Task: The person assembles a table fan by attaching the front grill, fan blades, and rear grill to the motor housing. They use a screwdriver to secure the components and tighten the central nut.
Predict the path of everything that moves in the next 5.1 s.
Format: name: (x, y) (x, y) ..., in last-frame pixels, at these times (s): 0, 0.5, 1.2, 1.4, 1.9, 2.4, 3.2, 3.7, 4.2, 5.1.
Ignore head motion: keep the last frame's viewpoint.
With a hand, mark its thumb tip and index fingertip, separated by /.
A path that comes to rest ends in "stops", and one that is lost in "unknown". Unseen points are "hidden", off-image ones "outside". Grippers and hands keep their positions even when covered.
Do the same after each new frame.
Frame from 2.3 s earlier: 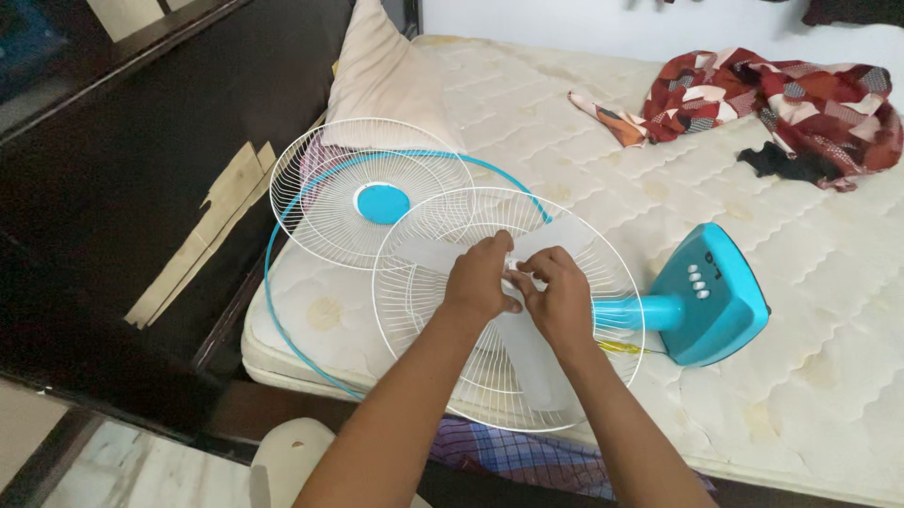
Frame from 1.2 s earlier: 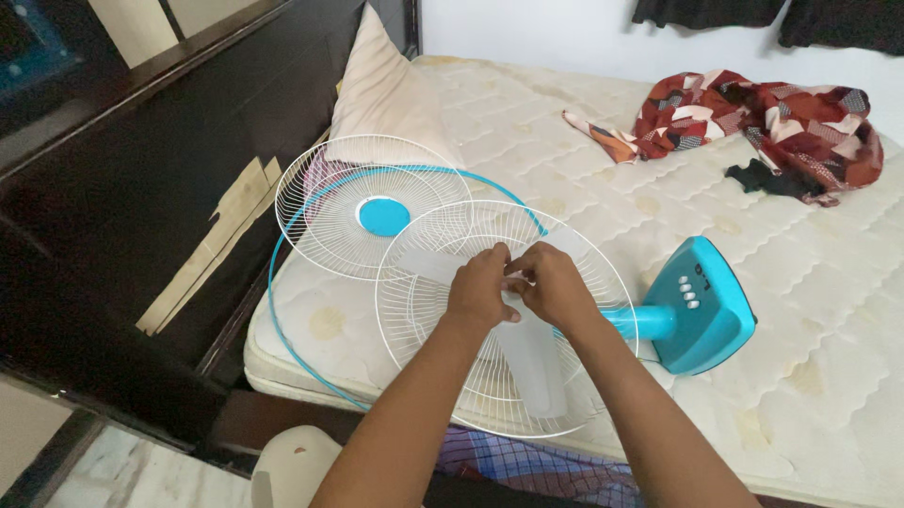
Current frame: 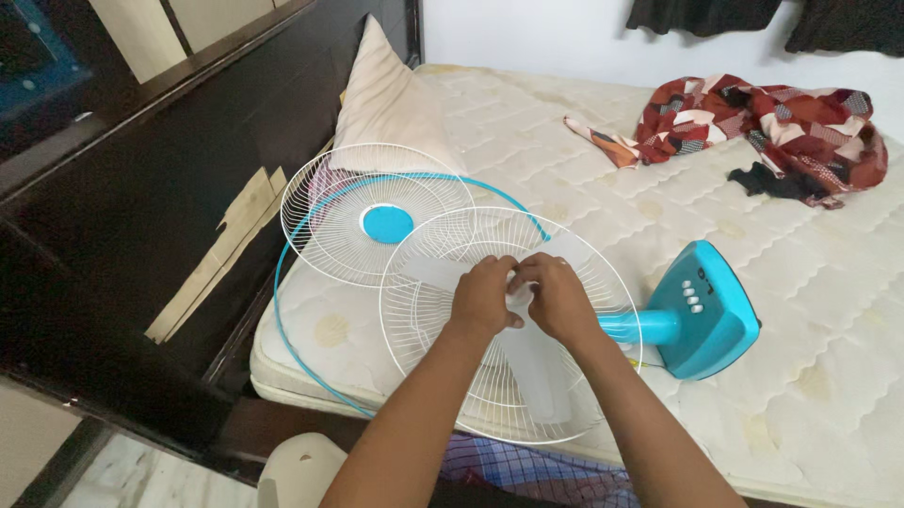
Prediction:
translucent three-blade fan propeller: (525, 319) (525, 307) (523, 312) (521, 311) (522, 316) (517, 337) (514, 343) (514, 354) (533, 317) (536, 338)
white blade nut: (517, 285) (516, 288) (519, 292) (515, 291) (512, 285) (510, 289) (511, 291) (511, 311) (517, 346) (526, 355)
left hand: (518, 328)/(512, 275) (522, 325)/(508, 279) (518, 328)/(508, 285) (515, 330)/(503, 284) (520, 330)/(506, 274) (515, 311)/(509, 271) (508, 304)/(513, 272) (517, 345)/(510, 287) (517, 374)/(515, 321) (526, 371)/(515, 337)
right hand: (537, 298)/(515, 287) (542, 319)/(540, 279) (529, 318)/(560, 261) (516, 310)/(533, 266) (527, 303)/(509, 287) (510, 310)/(515, 298) (511, 309)/(516, 300) (513, 326)/(515, 307) (517, 358)/(525, 335) (523, 369)/(532, 347)

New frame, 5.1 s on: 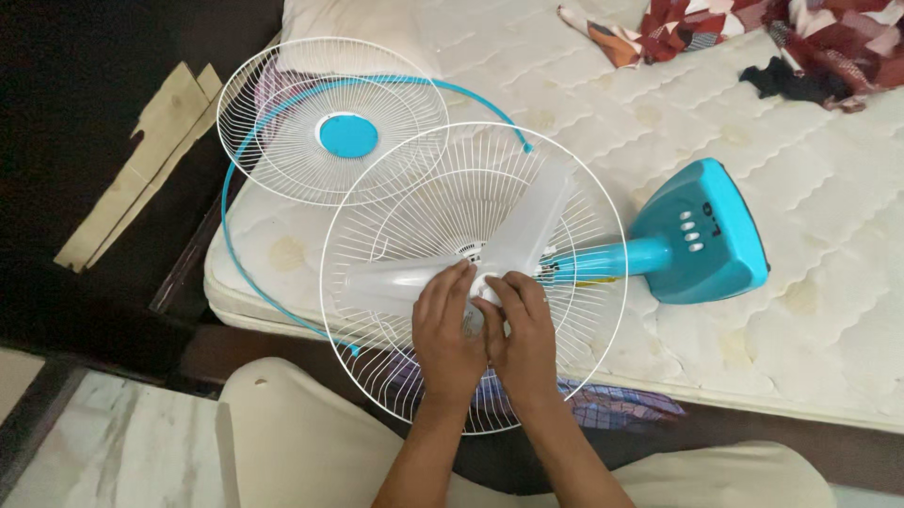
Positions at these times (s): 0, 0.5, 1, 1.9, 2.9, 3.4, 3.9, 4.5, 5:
left hand: (484, 305)/(470, 268) (502, 300)/(469, 263) (495, 304)/(469, 264) (454, 293)/(438, 279) (466, 301)/(447, 279) (460, 300)/(445, 280) (464, 308)/(448, 290) (479, 312)/(438, 290) (482, 313)/(438, 301)
right hand: (481, 303)/(490, 279) (474, 299)/(491, 271) (480, 301)/(488, 274) (532, 286)/(532, 275) (522, 296)/(512, 280) (525, 296)/(516, 280) (525, 296)/(519, 280) stops

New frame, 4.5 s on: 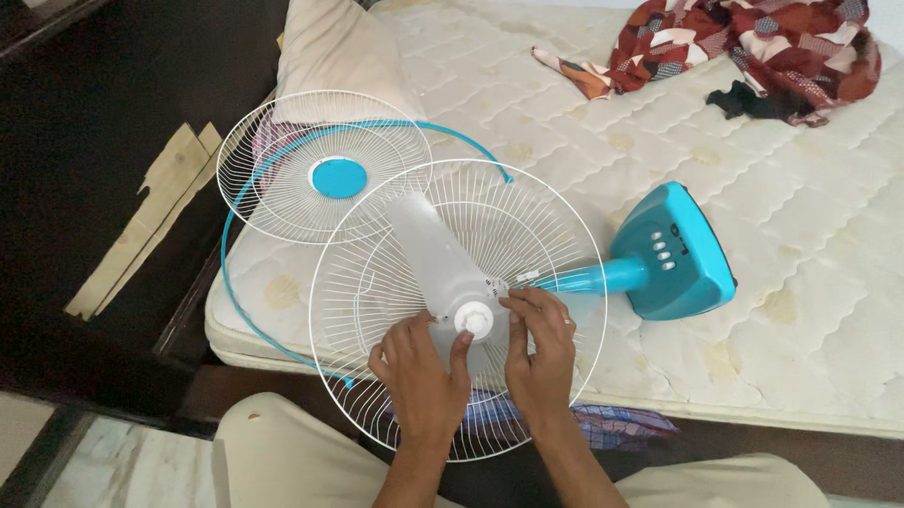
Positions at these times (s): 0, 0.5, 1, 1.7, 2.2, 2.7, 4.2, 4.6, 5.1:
teal table fan with rear grill: (586, 279) (586, 279) (586, 279) (599, 272) (611, 221) (608, 185) (605, 170) stops
translucent three-blade fan propeller: (470, 299) (472, 299) (470, 305) (478, 290) (525, 225) (527, 156) (528, 112) stops
white blade nut: (475, 320) (475, 320) (475, 320) (479, 304) (527, 212) (530, 144) (531, 98) stops
white wire front grill: (325, 167) (325, 167) (325, 167) (325, 167) (325, 167) (325, 167) (421, 245) (445, 274) (445, 277)
round teal center cap: (339, 178) (339, 178) (339, 178) (339, 178) (339, 178) (339, 178) (432, 253) (460, 283) (473, 289)
left hand: (467, 332)/(429, 313) (471, 333)/(431, 323) (414, 321)/(364, 308) (306, 314)/(359, 310) (375, 243)/(420, 248) (399, 161)/(432, 185) (516, 330)/(510, 301) (550, 348)/(530, 311) (473, 290)/(461, 256)
right hand: (513, 314)/(505, 300) (514, 315)/(506, 302) (549, 309)/(544, 294) (605, 315)/(584, 312) (655, 224)/(636, 228) (676, 203)/(660, 207) (686, 304)/(704, 285) (650, 283)/(663, 268) (574, 285)/(589, 267)

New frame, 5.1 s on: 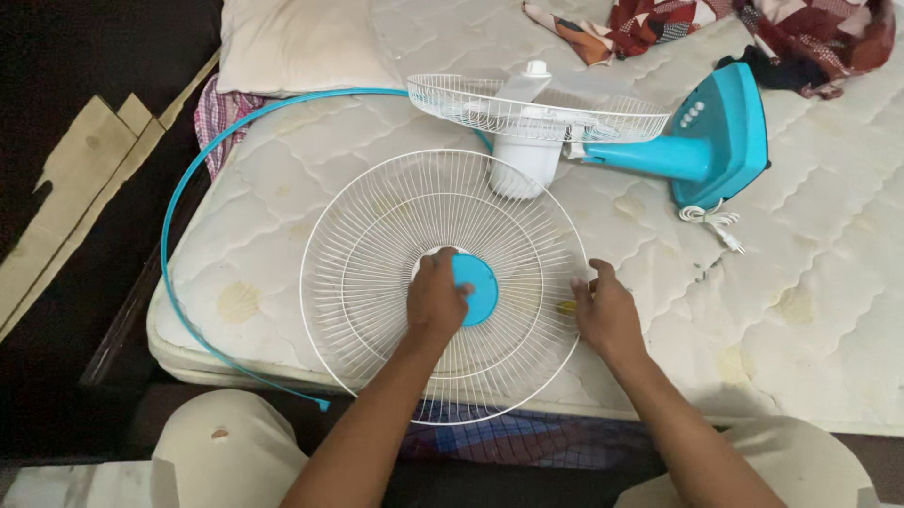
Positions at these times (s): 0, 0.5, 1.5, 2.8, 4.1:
white wire front grill: (445, 286) (466, 289) (458, 285) (429, 279) (421, 277)
round teal center cap: (468, 289) (299, 272) (457, 277) (451, 287) (460, 291)
left hand: (466, 288)/(451, 251) (275, 280)/(255, 278) (394, 256)/(395, 245) (472, 324)/(469, 283) (471, 303)/(463, 271)
right hand: (576, 283)/(592, 262) (614, 272)/(605, 259) (591, 262)/(589, 246) (683, 264)/(687, 278) (502, 262)/(498, 263)

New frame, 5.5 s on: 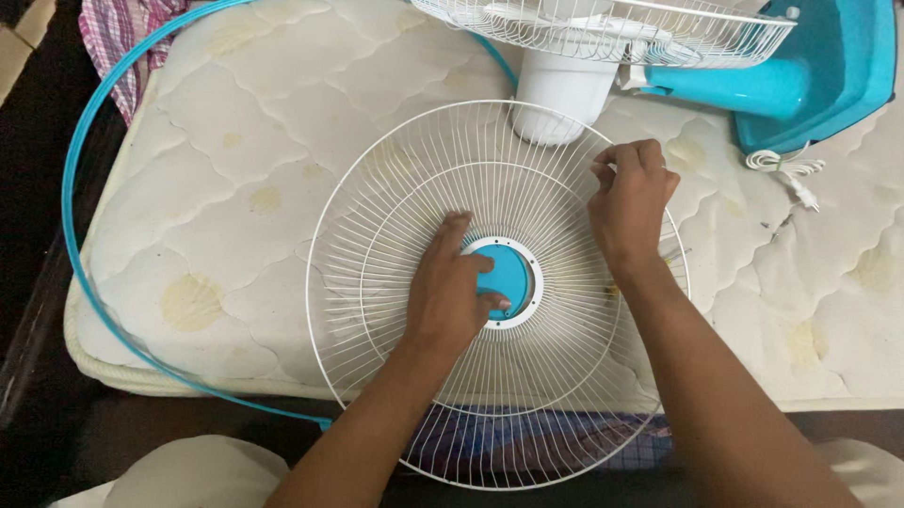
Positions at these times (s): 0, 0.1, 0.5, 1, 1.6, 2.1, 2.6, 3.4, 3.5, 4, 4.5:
small metal screw: hidden hidden hidden hidden hidden hidden (546, 279) (532, 307) stops
left hand: (504, 309)/(492, 272) (504, 308)/(490, 274) (514, 301)/(491, 259) (501, 310)/(505, 262) (505, 308)/(504, 264) (507, 308)/(504, 269) (515, 305)/(505, 264) (524, 332)/(504, 271) stops
right hand: (604, 167)/(600, 162) (602, 169)/(600, 163) (602, 170)/(601, 165) (601, 171)/(600, 169) (599, 171)/(601, 171) (605, 166)/(606, 163) (553, 281)/(552, 269) (544, 312)/(538, 298) (545, 312)/(535, 301) (541, 307)/(536, 308) (530, 305)/(537, 301)

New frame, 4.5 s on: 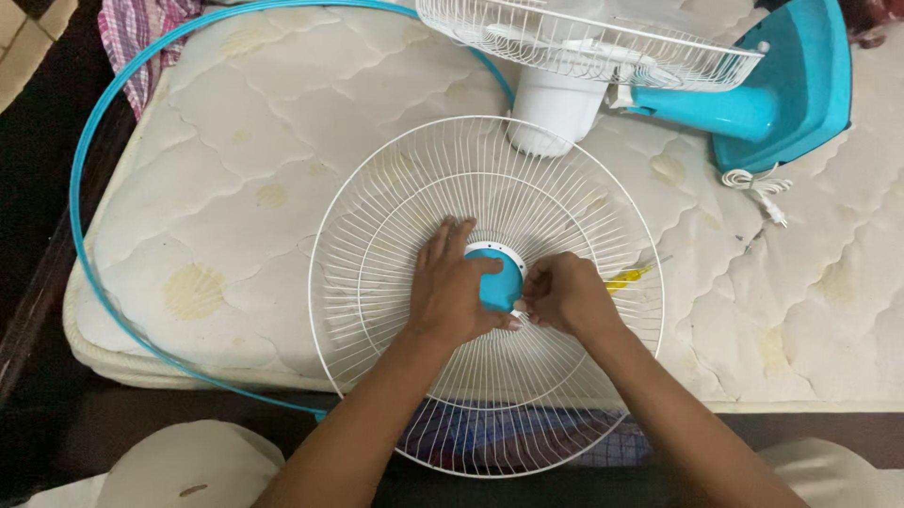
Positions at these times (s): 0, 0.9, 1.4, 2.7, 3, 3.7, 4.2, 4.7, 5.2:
small metal screw: hidden hidden hidden (715, 235) (725, 221) (486, 251) (480, 250) (482, 253) (489, 249)
left hand: (513, 330)/(500, 270) (514, 332)/(497, 269) (475, 243)/(477, 240) (442, 274)/(473, 237) (484, 275)/(478, 236) (494, 308)/(478, 231) (489, 306)/(473, 230) (486, 302)/(473, 232) (367, 192)/(328, 167)
right hand: (522, 303)/(529, 299) (726, 223)/(727, 222) (720, 248)/(719, 238) (718, 234)/(726, 232) (732, 216)/(732, 209) (501, 251)/(491, 245) (498, 253)/(486, 249) (495, 259)/(489, 251) (447, 332)/(456, 303)

